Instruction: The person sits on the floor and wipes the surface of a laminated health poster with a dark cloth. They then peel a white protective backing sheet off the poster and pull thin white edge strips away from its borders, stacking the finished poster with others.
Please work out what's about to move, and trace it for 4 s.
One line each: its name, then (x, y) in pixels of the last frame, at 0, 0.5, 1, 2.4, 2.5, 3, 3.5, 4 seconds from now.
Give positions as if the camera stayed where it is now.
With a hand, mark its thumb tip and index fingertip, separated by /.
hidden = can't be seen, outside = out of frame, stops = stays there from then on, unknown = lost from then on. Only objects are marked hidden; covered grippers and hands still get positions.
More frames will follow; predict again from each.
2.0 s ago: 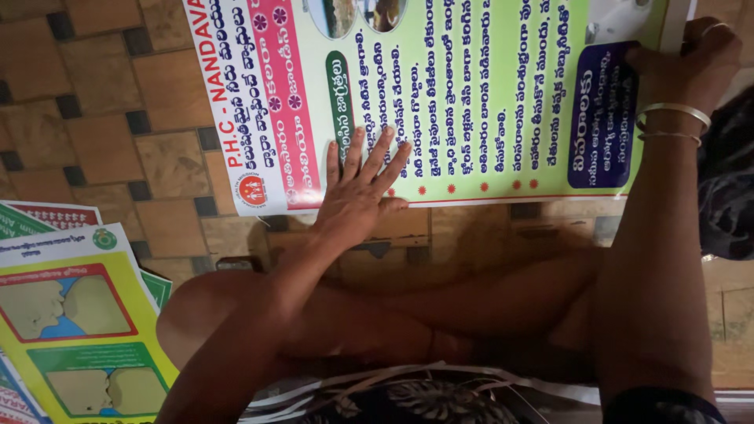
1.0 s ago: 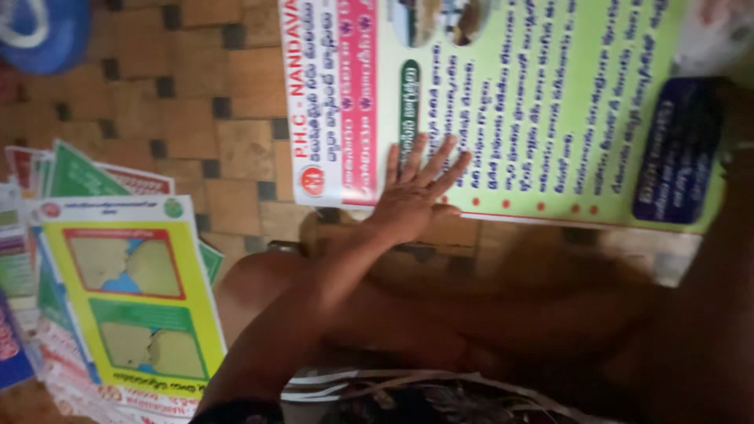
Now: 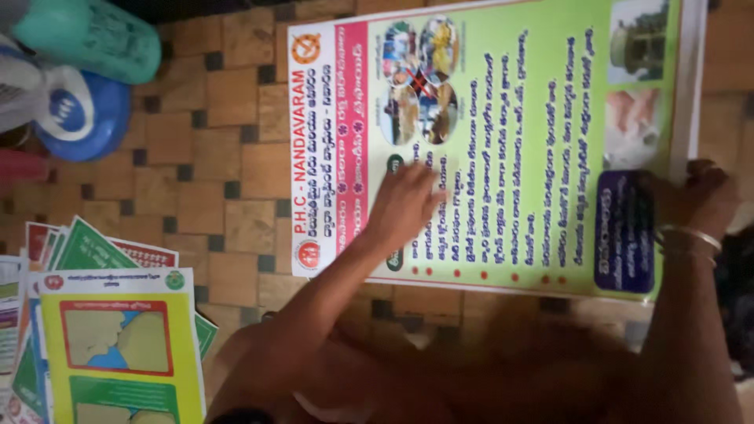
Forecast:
green and pink health poster: (489, 147) (485, 159) (473, 155) (452, 142) stops
left hand: (442, 195)/(431, 177) (398, 94)/(384, 27) (396, 92)/(381, 18) (592, 294)/(624, 225) (592, 291)/(624, 224) (627, 127)/(621, 87) (645, 94)/(634, 40) (651, 101)/(651, 42)
right hand: (646, 183)/(673, 178) (645, 200)/(673, 194) (638, 192)/(671, 192) (640, 177)/(672, 168) (639, 177)/(669, 170) (632, 180)/(660, 171) (630, 183)/(657, 177) (629, 184)/(654, 177)

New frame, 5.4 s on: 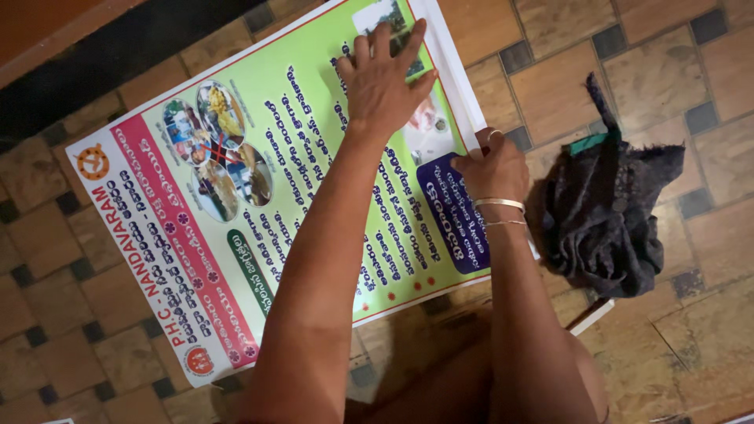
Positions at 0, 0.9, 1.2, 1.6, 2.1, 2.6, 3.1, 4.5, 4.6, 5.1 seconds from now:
dark wiping cloth: (607, 212) (607, 212) (607, 212) (607, 212) (607, 212) (607, 212) (607, 212) (607, 212) (598, 222) (495, 275)
left hand: (430, 75)/(419, 22) (429, 76)/(401, 19) (415, 42)/(396, 0) (416, 60)/(391, 2) (438, 103)/(411, 46) (454, 132)/(417, 63) (465, 152)/(434, 96) (507, 265)/(461, 183) (507, 266)/(460, 182) (432, 226)/(421, 192)
right hand: (454, 164)/(474, 146) (453, 165)/(472, 151) (451, 167)/(470, 151) (449, 167)/(468, 151) (452, 167)/(478, 151) (487, 155)/(506, 129) (603, 134)/(632, 108) (579, 215)/(644, 153) (580, 205)/(609, 161) (515, 230)/(498, 191)

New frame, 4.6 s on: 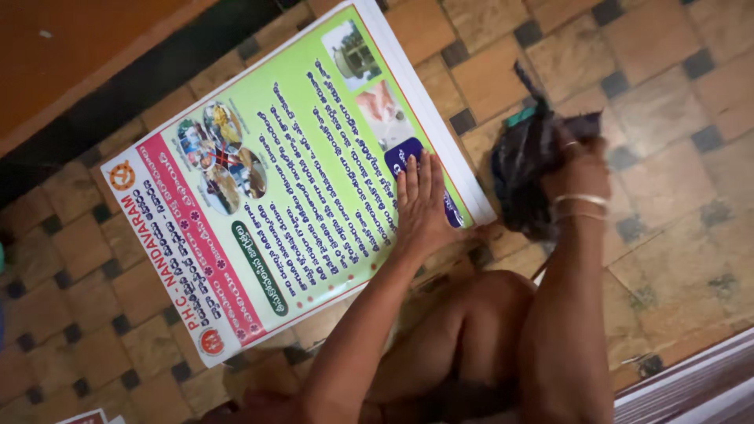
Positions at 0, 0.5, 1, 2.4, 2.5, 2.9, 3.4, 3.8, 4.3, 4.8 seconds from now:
green and pink health poster: (297, 177) (297, 177) (297, 177) (297, 177) (297, 177) (297, 177) (324, 163) (324, 169) (342, 157) (345, 155)
dark wiping cloth: (540, 167) (433, 194) (424, 177) (456, 182) (480, 207) (522, 230) (616, 201) stops
left hand: (482, 229)/(431, 158) (411, 200)/(398, 171) (339, 243)/(313, 212) (343, 243)/(314, 211) (343, 241)/(314, 210) (338, 238)/(307, 206) (202, 268)/(185, 269) (164, 254)/(174, 266) (236, 227)/(182, 212) (218, 223)/(230, 206)
right hand: (544, 172)/(564, 129) (473, 185)/(454, 154) (437, 175)/(429, 137) (473, 173)/(452, 145) (494, 199)/(472, 174) (550, 224)/(533, 216) (467, 214)/(468, 185) (223, 323)/(226, 278) (299, 256)/(298, 227) (252, 237)/(260, 182)

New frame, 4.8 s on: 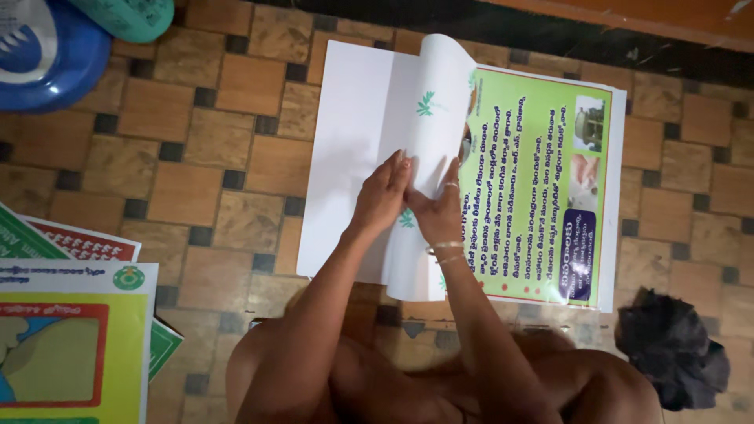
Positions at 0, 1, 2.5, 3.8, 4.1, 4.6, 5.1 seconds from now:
green and pink health poster: (501, 183) (505, 184) (530, 186) (623, 209) (619, 216) (606, 212) (573, 190)
left hand: (407, 163)/(404, 153) (419, 171)/(409, 161) (445, 205)/(434, 193) (522, 223)/(511, 207) (586, 202)/(563, 215) (547, 189)/(542, 198) (530, 143)/(515, 152)
right hand: (407, 192)/(448, 155) (428, 176)/(439, 168) (493, 187)/(501, 163) (659, 212)/(643, 214) (674, 215)/(647, 202) (671, 209)/(647, 199) (530, 211)/(567, 160)

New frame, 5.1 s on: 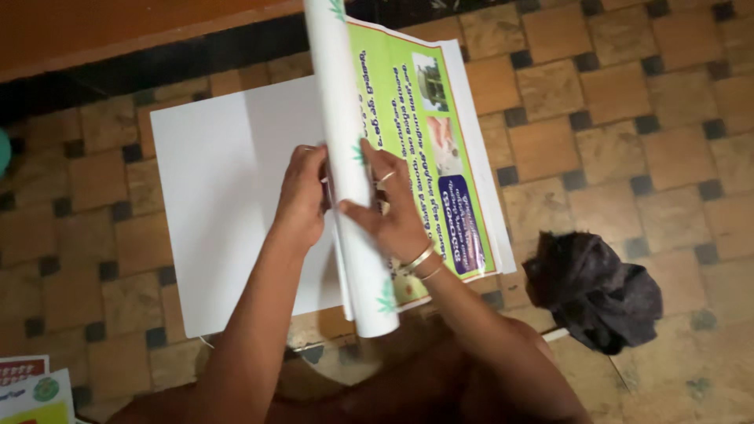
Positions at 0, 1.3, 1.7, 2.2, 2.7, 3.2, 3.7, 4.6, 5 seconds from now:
green and pink health poster: (406, 165) (381, 173) (379, 173) (386, 169) stops
dark wiping cloth: (595, 292) (496, 238) (480, 179) (453, 66) (499, 261) (443, 62) (488, 266) (446, 110) (484, 268)
left hand: (325, 141)/(329, 152) (317, 171)/(306, 150) (310, 183)/(300, 163) (312, 192)/(302, 172) (312, 188)/(304, 169) (313, 194)/(303, 174) (315, 190)/(306, 173) stops
right hand: (342, 209)/(361, 145) (487, 251)/(474, 234) (479, 180)/(462, 166) (451, 74)/(450, 62) (504, 284)/(478, 266) (440, 71)/(438, 61) (489, 292)/(465, 264) (444, 134)/(432, 111) (492, 319)/(468, 287)

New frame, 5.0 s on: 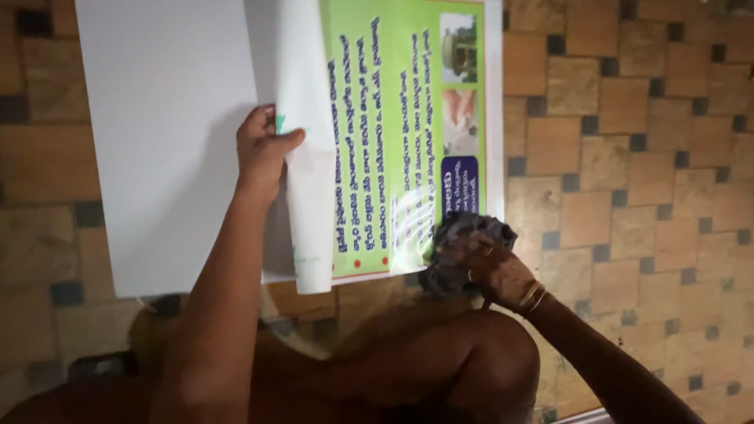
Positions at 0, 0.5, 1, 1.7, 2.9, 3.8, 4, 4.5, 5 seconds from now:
dark wiping cloth: (467, 253) (452, 28) (454, 246) (441, 26) (433, 12) (430, 77) (422, 13) (432, 247) (430, 71)
left hand: (301, 132)/(291, 110) (299, 141)/(288, 115) (302, 133)/(292, 109) (287, 132)/(286, 121) (251, 148)/(255, 143) (244, 144)/(243, 140) (244, 147)/(242, 139) (241, 135)/(241, 130) (243, 142)/(239, 139)
right hand: (461, 301)/(444, 268) (437, 14)/(439, 11) (462, 228)/(429, 231) (428, 18)/(416, 13) (415, 23)/(394, 1) (411, 98)/(393, 74) (412, 18)/(413, 15) (422, 268)/(401, 251) (418, 87)/(430, 53)

